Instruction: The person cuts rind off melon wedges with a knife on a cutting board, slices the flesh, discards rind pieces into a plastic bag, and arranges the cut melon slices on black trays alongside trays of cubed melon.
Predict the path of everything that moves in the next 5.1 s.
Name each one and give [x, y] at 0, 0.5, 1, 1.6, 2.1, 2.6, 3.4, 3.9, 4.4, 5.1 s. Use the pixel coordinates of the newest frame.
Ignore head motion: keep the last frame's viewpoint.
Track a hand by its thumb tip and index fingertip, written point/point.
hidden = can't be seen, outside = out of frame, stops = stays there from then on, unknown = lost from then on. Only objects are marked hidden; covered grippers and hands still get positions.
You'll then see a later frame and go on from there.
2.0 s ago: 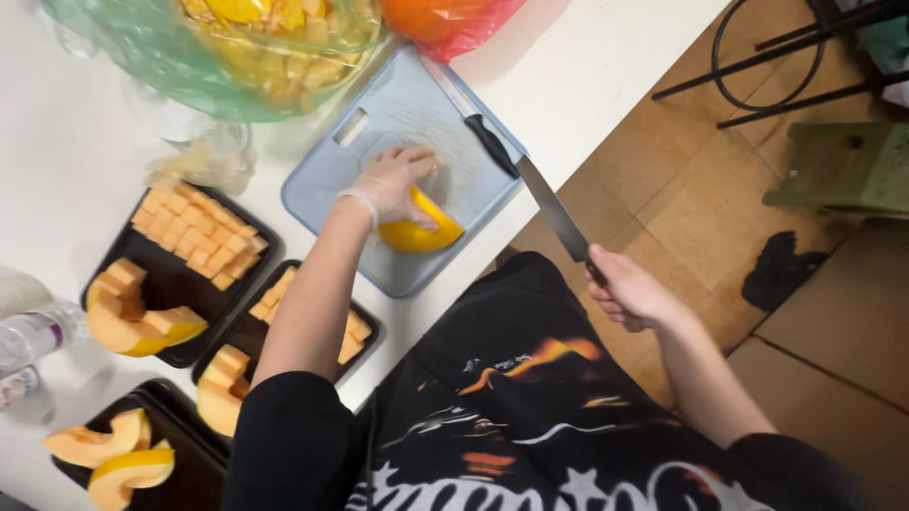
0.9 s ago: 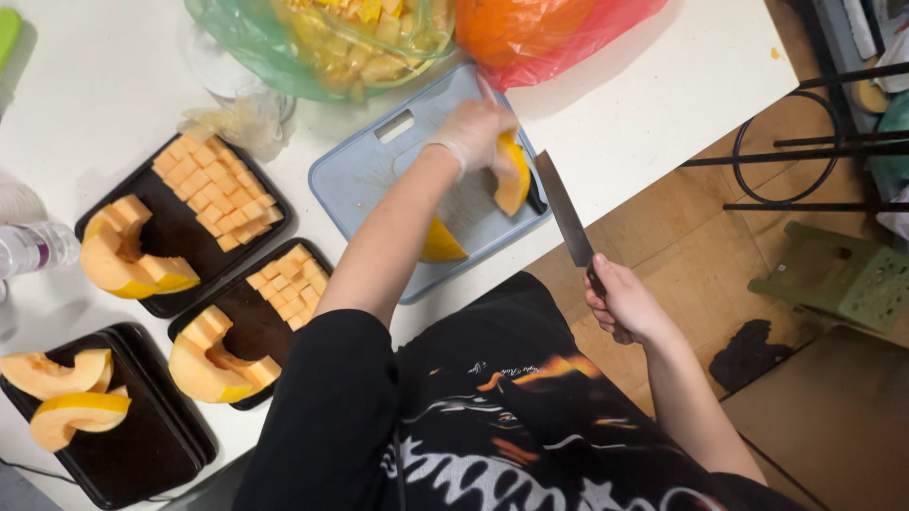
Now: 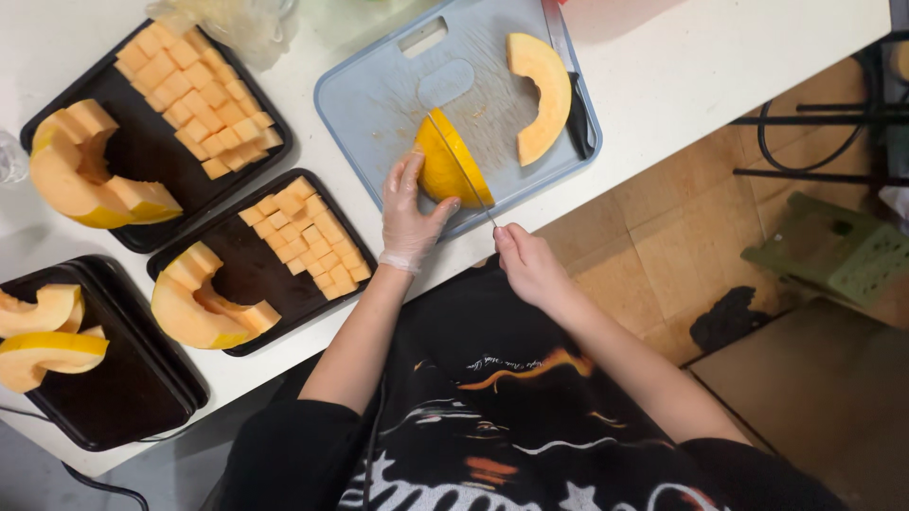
large knife with wooden handle: [476, 194] [480, 200] [464, 185] [504, 248] [472, 223] [449, 189] [469, 215] [498, 240] [539, 279] [587, 176]
large melon wedge: [457, 159] [463, 159] [460, 161] [462, 180] [459, 170] [468, 163] [461, 169] [460, 174] [472, 170] [497, 154]
small melon wedge: hidden hidden hidden [449, 202] [441, 187] [454, 176] [444, 188] [442, 194] [459, 188] [479, 171]
round melon end piece: hidden hidden hidden hidden hidden [428, 176] [431, 190] [435, 197] [441, 199] [462, 226]
left hand: [457, 201]/[418, 153] [460, 203]/[424, 155] [456, 203]/[420, 158] [462, 220]/[413, 168] [433, 205]/[408, 170] [440, 198]/[415, 170] [447, 213]/[409, 173] [467, 222]/[423, 163] [474, 218]/[423, 159] [453, 243]/[448, 229]
right hand: [501, 231]/[504, 252] [499, 230]/[505, 245] [487, 218]/[493, 237] [539, 282]/[566, 331] [484, 245]/[489, 258] [475, 223]/[486, 244] [498, 251]/[506, 269] [531, 271]/[557, 315] [564, 298]/[591, 340] [636, 200]/[636, 240]

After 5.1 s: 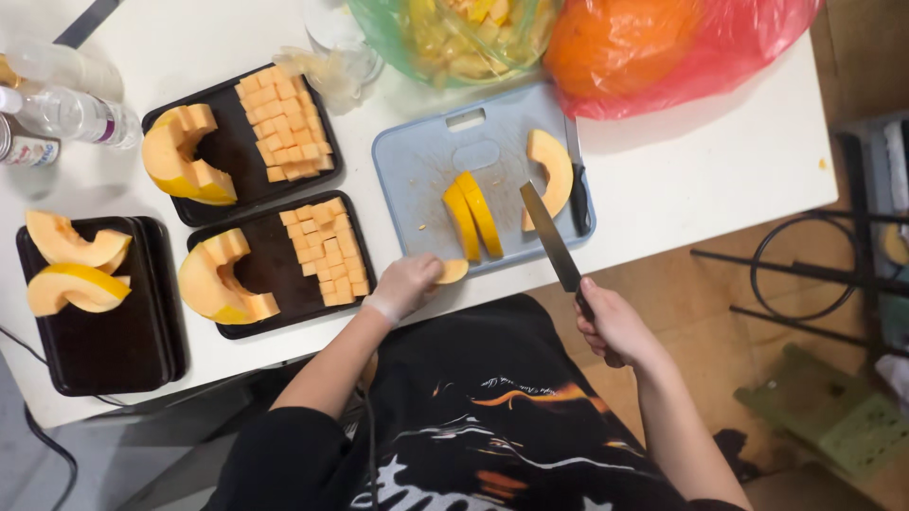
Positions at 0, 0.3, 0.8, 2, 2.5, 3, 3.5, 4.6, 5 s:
large knife with wooden handle: [558, 255] [580, 229] [599, 147] [650, 170] stops
serrated knife with black handle: [577, 168] [577, 168] [577, 168] [577, 168] [583, 161] [615, 175] [497, 199] [439, 212] [444, 234]
small melon wedge: [462, 223] [462, 223] [462, 223] [466, 218] [434, 235] [438, 227] [442, 228] [328, 230] [336, 243]
round melon end piece: [449, 271] [424, 205] [550, 128] hidden hidden hidden hidden hidden hidden
left hand: [438, 283]/[437, 270] [429, 214]/[419, 199] [522, 149]/[530, 134] [483, 229]/[448, 194] [439, 222]/[437, 208] [435, 220]/[432, 203] [456, 225]/[450, 195] [375, 236]/[377, 194] [382, 256]/[382, 206]
right hand: [588, 279]/[585, 312] [614, 245]/[607, 282] [611, 169]/[596, 189] [639, 209]/[664, 187] [565, 222]/[590, 190] [614, 214]/[625, 216] [518, 237]/[512, 225] [415, 239]/[402, 201] [401, 252]/[390, 212]

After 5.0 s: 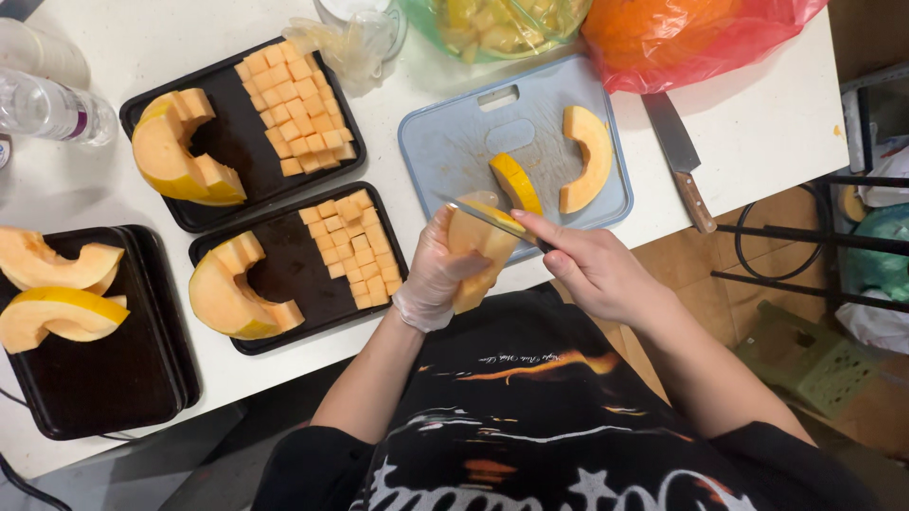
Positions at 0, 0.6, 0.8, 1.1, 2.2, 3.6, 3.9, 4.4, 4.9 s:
serrated knife with black handle: [503, 226] [496, 235] [496, 238] [500, 241] [471, 278] [457, 268] [457, 265] [463, 248] [465, 231]
small melon wedge: [480, 251] [469, 252] [462, 251] [460, 251] [479, 253] stops
left hand: [489, 258]/[481, 202] [476, 261]/[469, 203] [471, 263]/[465, 204] [467, 262]/[462, 204] [468, 263]/[483, 232] [454, 201]/[499, 209] [461, 197]/[509, 193] [456, 206]/[499, 188] [466, 207]/[496, 184]
right hand: [541, 255]/[517, 209] [540, 266]/[515, 218] [540, 268]/[513, 220] [544, 272]/[517, 223] [532, 297]/[508, 254] [516, 287]/[487, 255] [513, 288]/[494, 236] [520, 282]/[502, 235] [520, 274]/[504, 219]

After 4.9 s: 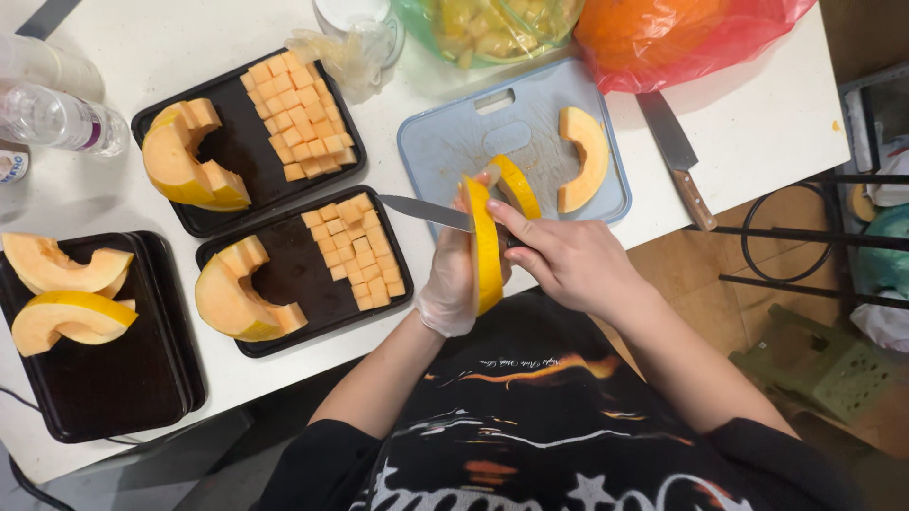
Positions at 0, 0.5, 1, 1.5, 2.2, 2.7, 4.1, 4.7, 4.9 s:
serrated knife with black handle: [456, 220] [459, 208] [460, 215] [465, 201] [514, 113] outside [570, 212] [530, 155] [535, 147]
large melon wedge: [514, 186] [514, 186] [514, 186] [514, 186] [514, 186] [514, 186] [514, 186] [496, 199] [487, 184]
small melon wedge: [476, 241] [479, 234] [480, 240] [473, 236] [480, 187] [499, 139] [63, 391] [96, 387] [96, 387]
strip of yellow melon rind: [486, 247] [487, 241] [486, 243] [479, 238] [489, 185] [581, 47] hidden hidden hidden
left hand: [455, 195]/[486, 174] [454, 197]/[489, 186] [460, 205]/[504, 218] [460, 208]/[498, 215] [465, 150]/[505, 156] [463, 98]/[508, 100] [112, 349]/[23, 370] [480, 181]/[502, 189] [475, 159]/[508, 154]
right hand: [511, 261]/[493, 206] [510, 244]/[492, 198] [508, 252]/[494, 200] [514, 238]/[501, 184] [518, 167]/[511, 153] outside [547, 232]/[541, 226] [503, 190]/[521, 192] [522, 172]/[519, 170]

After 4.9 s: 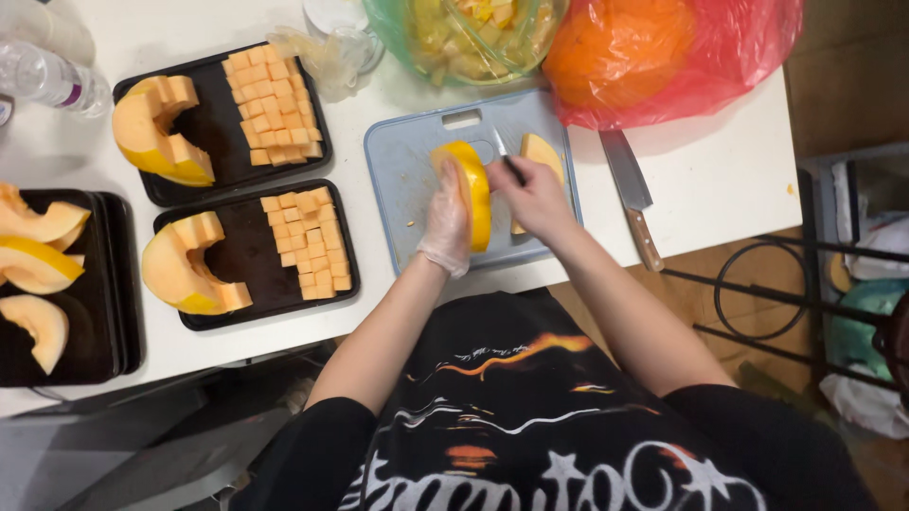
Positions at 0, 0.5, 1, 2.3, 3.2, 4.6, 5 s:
serrated knife with black handle: [504, 155] [493, 249] [449, 256] [409, 240] [416, 216] [436, 201] [437, 203]
large melon wedge: [467, 192] [466, 168] [453, 179] [436, 184] [447, 199] [458, 211] [458, 218]
left hand: [445, 159]/[481, 160] [443, 161]/[478, 151] [418, 179]/[454, 173] [386, 193]/[408, 182] [406, 205]/[429, 194] [420, 199]/[454, 210] [420, 212]/[452, 218]
right hand: [488, 177]/[488, 176] [524, 271]/[515, 216] [484, 284]/[471, 237] [453, 278]/[446, 224] [459, 252]/[447, 206] [479, 241]/[474, 188] [478, 240]/[467, 192]

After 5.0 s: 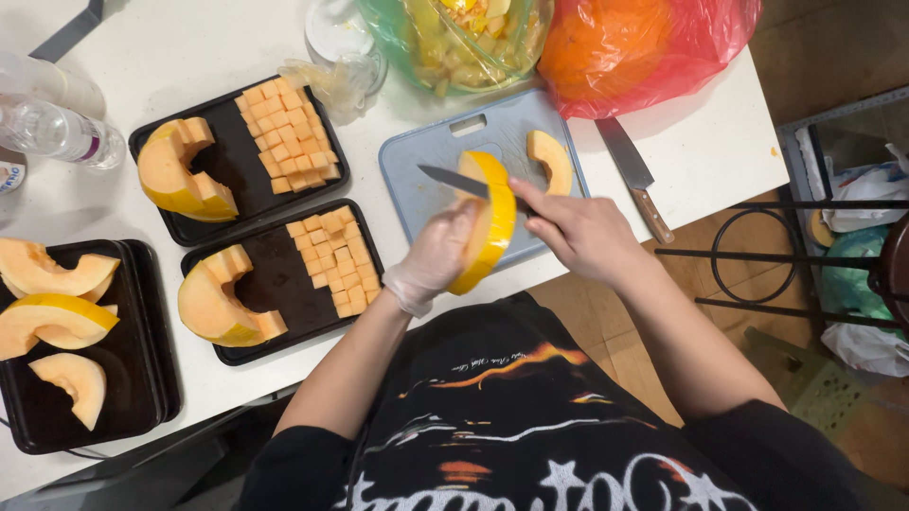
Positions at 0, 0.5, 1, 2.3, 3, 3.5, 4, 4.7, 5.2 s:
serrated knife with black handle: [484, 192] [483, 198] [476, 194] [494, 176] [493, 169] [505, 169] [470, 89] outside [643, 174]
large melon wedge: [480, 216] [486, 214] [483, 212] [475, 219] [493, 238] [464, 207] [448, 195] [447, 192] [419, 155]
long strip of yellow melon rind: [497, 224] [504, 219] [501, 217] [482, 229] [499, 249] [456, 152] outside outside outside
left hand: [470, 202]/[495, 206] [474, 203]/[490, 206] [474, 202]/[487, 208] [463, 195]/[486, 207] [484, 215]/[503, 219] [451, 180]/[472, 202] [472, 208]/[450, 199] [474, 207]/[445, 200] [438, 168]/[398, 150]
right hand: [527, 221]/[512, 177] [524, 229]/[510, 183] [522, 229]/[507, 182] [525, 199]/[508, 156] [525, 192]/[508, 161] [490, 196]/[492, 185] [473, 106]/[472, 85] outside [616, 195]/[622, 185]

